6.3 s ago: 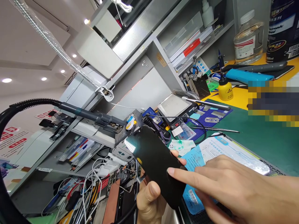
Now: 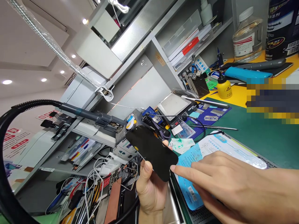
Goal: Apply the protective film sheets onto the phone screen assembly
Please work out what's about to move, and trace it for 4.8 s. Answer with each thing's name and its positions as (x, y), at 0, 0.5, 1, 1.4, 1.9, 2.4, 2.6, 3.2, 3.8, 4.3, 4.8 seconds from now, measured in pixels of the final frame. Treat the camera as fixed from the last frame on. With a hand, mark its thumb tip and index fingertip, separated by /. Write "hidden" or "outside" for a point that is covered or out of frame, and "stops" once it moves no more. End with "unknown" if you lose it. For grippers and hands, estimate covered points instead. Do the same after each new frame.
dark tinted film sheet: (152, 152) (155, 151) (157, 157) (174, 165) (174, 155) (172, 155) (171, 157) (171, 160) (171, 159) (192, 164) (198, 168)
silvery reflective film sheet with camera cutout: hidden hidden hidden hidden hidden hidden hidden (154, 160) (157, 168) (139, 162) (152, 164)
left hand: (145, 160)/(149, 145) (154, 158)/(152, 139) (155, 168)/(155, 145) (164, 173)/(169, 150) (169, 153)/(174, 158) (173, 156)/(177, 149) (167, 155)/(172, 152) (167, 156)/(172, 153) (149, 153)/(157, 161) (121, 160)/(130, 168) (135, 155)/(142, 163)
right hand: (205, 188)/(176, 175) (208, 198)/(172, 179) unknown

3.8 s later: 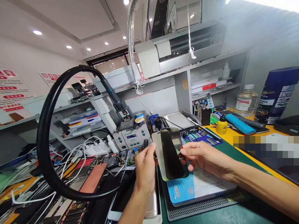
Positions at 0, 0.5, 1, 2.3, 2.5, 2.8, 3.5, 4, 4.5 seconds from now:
dark tinted film sheet: (174, 154) (185, 166) (189, 171) (188, 179) stops
silvery reflective film sheet with camera cutout: (160, 157) (146, 148) (158, 153) (159, 151) (158, 151) (158, 153) (161, 155) stops
left hand: (158, 143)/(160, 152) (133, 140)/(136, 150) (147, 141)/(148, 149) (150, 162)/(158, 139) (152, 165)/(158, 137) (153, 165)/(155, 138) (151, 157)/(159, 140) (151, 154)/(161, 141) (152, 157)/(161, 140)
right hand: (179, 151)/(181, 155) (182, 156)/(183, 152) (184, 159)/(187, 161) (191, 171)/(189, 176) (191, 174)/(190, 177) (188, 173)/(191, 177) (192, 172)/(194, 178) (190, 171)/(195, 180) (190, 173)/(193, 181)

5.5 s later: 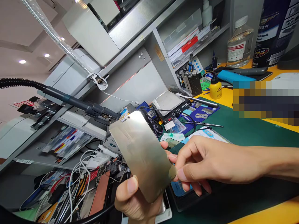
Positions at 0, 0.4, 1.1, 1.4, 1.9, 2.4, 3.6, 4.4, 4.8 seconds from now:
left hand: (132, 179)/(151, 143) (132, 178)/(144, 139) (132, 174)/(146, 137) (133, 175)/(146, 140) (135, 176)/(147, 139) (134, 173)/(148, 140) (134, 169)/(151, 139) stops
right hand: (179, 181)/(190, 193) (173, 179)/(187, 189) (177, 178)/(186, 187) (175, 179)/(183, 186) (182, 179)/(186, 185) (172, 176)/(185, 184) (173, 182)/(180, 184) (173, 178)/(182, 176) (170, 171)/(183, 182)

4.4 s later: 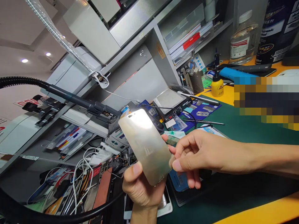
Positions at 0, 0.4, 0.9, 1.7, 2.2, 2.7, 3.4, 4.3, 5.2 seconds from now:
left hand: (138, 163)/(153, 135) (138, 163)/(152, 135) (138, 162)/(150, 134) (137, 163)/(146, 133) (140, 165)/(150, 134) (137, 163)/(147, 134) (138, 165)/(147, 133) (138, 163)/(148, 132) (137, 162)/(155, 135)
right hand: (173, 173)/(182, 172) (171, 167)/(183, 177) (169, 163)/(181, 175) (171, 168)/(182, 173) (170, 169)/(185, 174) (174, 177)/(180, 176) (173, 169)/(184, 180) (176, 172)/(184, 179) (170, 175)/(185, 185)

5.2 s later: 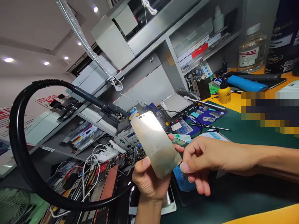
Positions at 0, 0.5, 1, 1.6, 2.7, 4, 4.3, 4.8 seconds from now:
silvery reflective film sheet with camera cutout: (156, 145) (158, 146) (161, 146) (164, 145) (166, 143) (162, 146) stops
left hand: (148, 157)/(164, 135) (154, 160)/(167, 137) (154, 159)/(169, 137) (164, 163)/(176, 137) (168, 163)/(172, 137) (159, 163)/(172, 131) (158, 162)/(172, 134) (160, 163)/(173, 135)
right hand: (178, 169)/(191, 181) (176, 164)/(190, 181) (180, 178)/(193, 183) (175, 160)/(184, 189) (181, 170)/(182, 179) (187, 192)/(192, 198) (187, 188)/(187, 199) (187, 185)/(189, 198)

